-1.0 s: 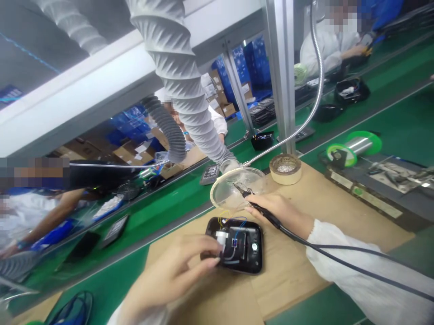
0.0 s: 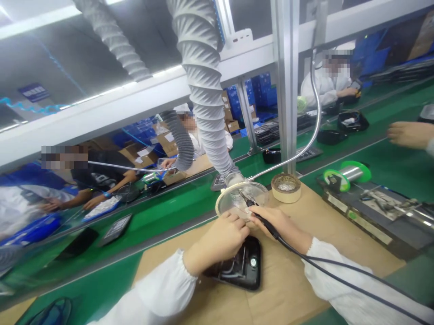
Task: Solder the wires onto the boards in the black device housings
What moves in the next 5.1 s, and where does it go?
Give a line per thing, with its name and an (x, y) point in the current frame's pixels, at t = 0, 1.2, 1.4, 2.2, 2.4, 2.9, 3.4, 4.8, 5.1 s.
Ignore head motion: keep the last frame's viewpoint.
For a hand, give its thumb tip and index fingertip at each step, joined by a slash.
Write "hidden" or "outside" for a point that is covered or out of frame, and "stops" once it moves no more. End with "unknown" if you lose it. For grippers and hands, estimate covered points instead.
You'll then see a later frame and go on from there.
left hand: (244, 238)/(243, 237) (248, 238)/(247, 241) (250, 241)/(250, 241) (237, 224)/(237, 231) (233, 225)/(232, 233) (229, 232)/(242, 230) (238, 233)/(247, 228) (241, 232)/(239, 236) (240, 232)/(237, 236)
right hand: (252, 219)/(245, 211) (247, 223)/(250, 213) (250, 220)/(252, 212) (251, 219)/(253, 212) (251, 219)/(252, 212) (247, 226)/(247, 211) (245, 229)/(246, 215) (247, 225)/(249, 214) (247, 224)/(249, 214)

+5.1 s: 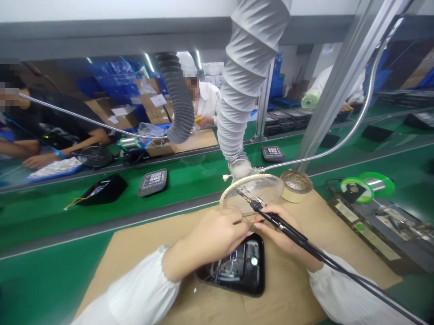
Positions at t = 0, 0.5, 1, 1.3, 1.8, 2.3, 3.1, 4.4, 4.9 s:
left hand: (250, 230)/(242, 233) (248, 227)/(241, 231) (244, 222)/(241, 231) (242, 220)/(240, 228) (237, 217)/(238, 225) (241, 220)/(235, 229) (245, 226)/(242, 231) (244, 233)/(241, 236) (243, 231)/(241, 234)

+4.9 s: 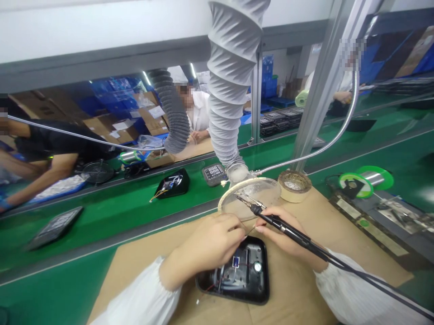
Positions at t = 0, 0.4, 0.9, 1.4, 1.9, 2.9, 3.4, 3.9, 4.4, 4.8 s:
left hand: (243, 237)/(242, 241) (239, 233)/(240, 237) (238, 232)/(240, 236) (241, 238)/(242, 240) (239, 234)/(241, 237) (248, 249)/(245, 249) (252, 258)/(248, 259) (230, 243)/(226, 249) (228, 238)/(222, 244) (234, 239)/(233, 245)
right hand: (259, 226)/(261, 214) (259, 227)/(264, 213) (259, 227)/(264, 210) (259, 227)/(265, 212) (260, 230)/(267, 214) (258, 232)/(261, 213) (255, 232)/(256, 217) (258, 228)/(257, 223) (265, 223)/(263, 215) (264, 226)/(263, 217)

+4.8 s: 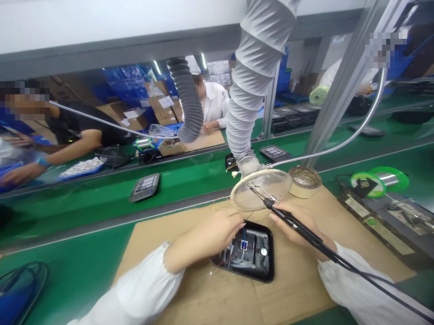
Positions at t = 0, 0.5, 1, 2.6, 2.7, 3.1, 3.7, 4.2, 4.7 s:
black soldering iron: (292, 220) (291, 217) (299, 222) (289, 240) (288, 243) (285, 251) stops
left hand: (245, 223)/(243, 229) (246, 227)/(247, 227) (243, 220)/(244, 226) (232, 229)/(226, 239) (231, 231)/(226, 239) stops
right hand: (274, 214)/(273, 206) (275, 211)/(275, 205) (278, 215)/(277, 208) (283, 236)/(285, 236) unknown

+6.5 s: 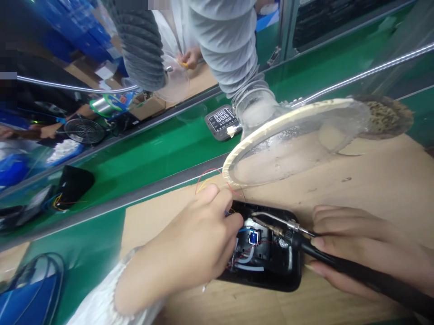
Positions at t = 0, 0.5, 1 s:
black soldering iron: hidden (354, 267) outside
left hand: (235, 229)/(227, 239) (235, 228)/(230, 238) (216, 163)/(215, 174)

